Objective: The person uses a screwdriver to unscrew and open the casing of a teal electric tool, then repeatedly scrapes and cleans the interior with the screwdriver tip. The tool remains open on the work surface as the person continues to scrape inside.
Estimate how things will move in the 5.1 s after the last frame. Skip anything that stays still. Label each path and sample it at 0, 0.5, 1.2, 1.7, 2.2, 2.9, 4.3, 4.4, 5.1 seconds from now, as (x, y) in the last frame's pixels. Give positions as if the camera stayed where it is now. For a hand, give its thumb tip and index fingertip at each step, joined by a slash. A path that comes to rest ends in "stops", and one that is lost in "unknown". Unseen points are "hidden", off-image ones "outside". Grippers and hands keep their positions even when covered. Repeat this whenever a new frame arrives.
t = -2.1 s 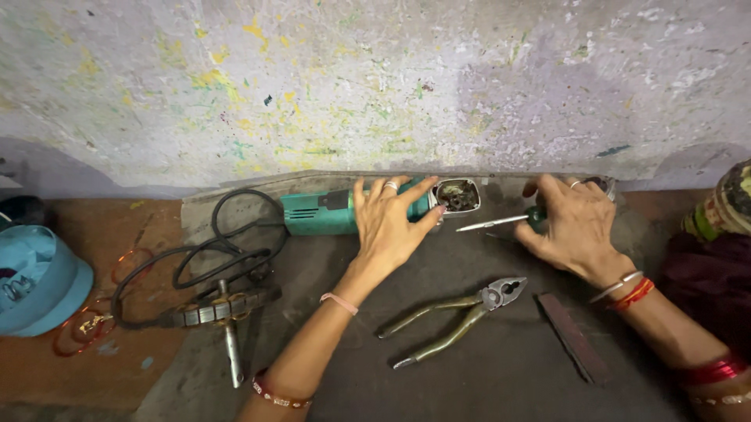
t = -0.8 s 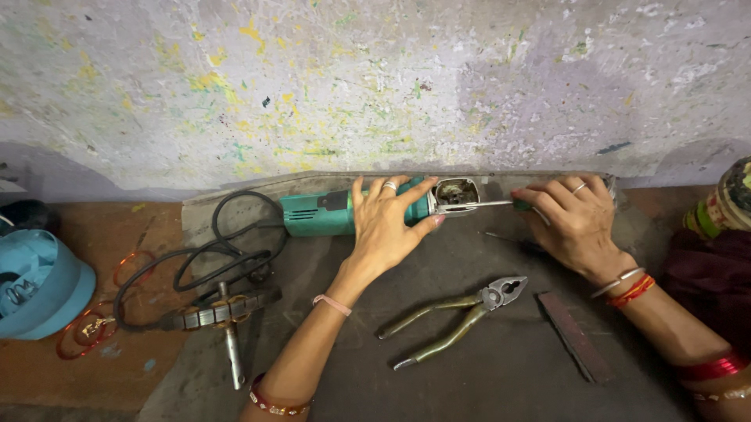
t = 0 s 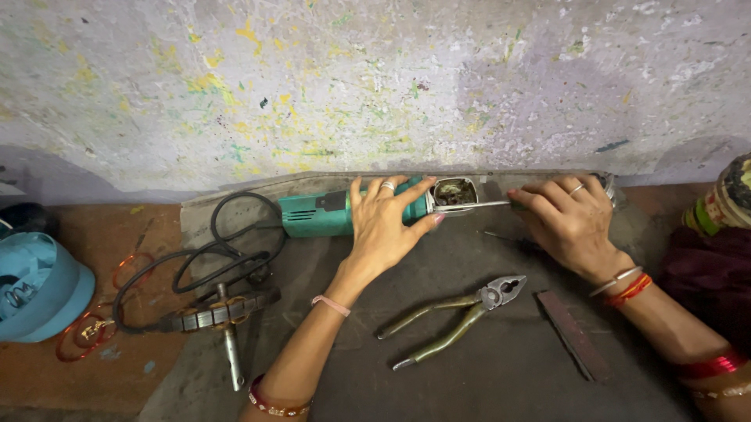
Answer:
green-handled screwdriver: (507, 203) (506, 205) (507, 208) (500, 212) (502, 215) (509, 214) (493, 209) stops
right hand: (519, 208)/(514, 194) (515, 209)/(511, 192) (512, 219)/(514, 198) (505, 226)/(504, 201) (505, 230)/(505, 207) (511, 220)/(521, 207) (503, 219)/(494, 203) (510, 217)/(497, 202) (525, 211)/(497, 199)

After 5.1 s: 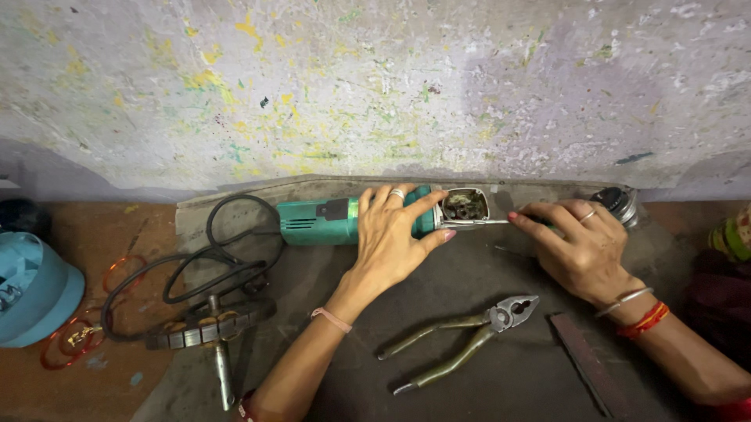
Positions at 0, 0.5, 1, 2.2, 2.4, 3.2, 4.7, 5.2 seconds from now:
green-handled screwdriver: (508, 222) (506, 222) (499, 225) (523, 224) (524, 218) (524, 220) (526, 226) (521, 228)
left hand: (451, 235)/(442, 193) (452, 235)/(442, 194) (453, 238)/(442, 194) (463, 228)/(457, 222) (462, 227)/(455, 221) (452, 245)/(416, 181) stops
right hand: (541, 227)/(511, 214) (538, 231)/(512, 215) (534, 238)/(498, 216) (530, 234)/(534, 202) (533, 228)/(548, 206) (543, 227)/(542, 204) (535, 233)/(548, 221) (525, 238)/(531, 216)

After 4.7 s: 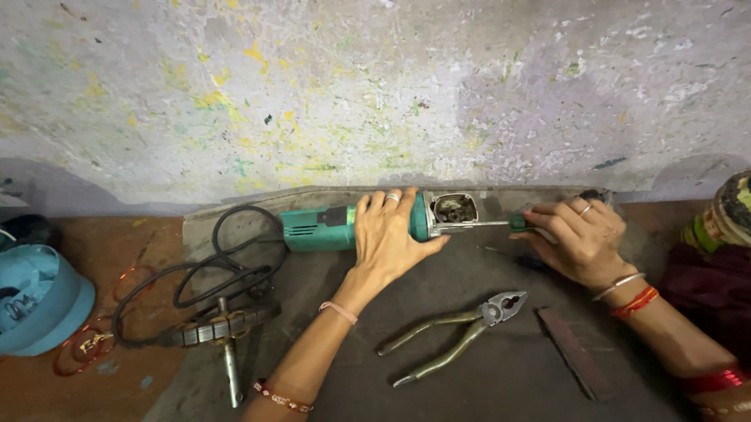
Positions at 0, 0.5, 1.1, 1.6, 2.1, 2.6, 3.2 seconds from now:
right hand: (519, 229)/(530, 217) (511, 235)/(515, 215) (529, 225)/(531, 209) (515, 240)/(530, 224) (528, 229)/(530, 213) (519, 231)/(525, 209) (511, 242)/(525, 218)

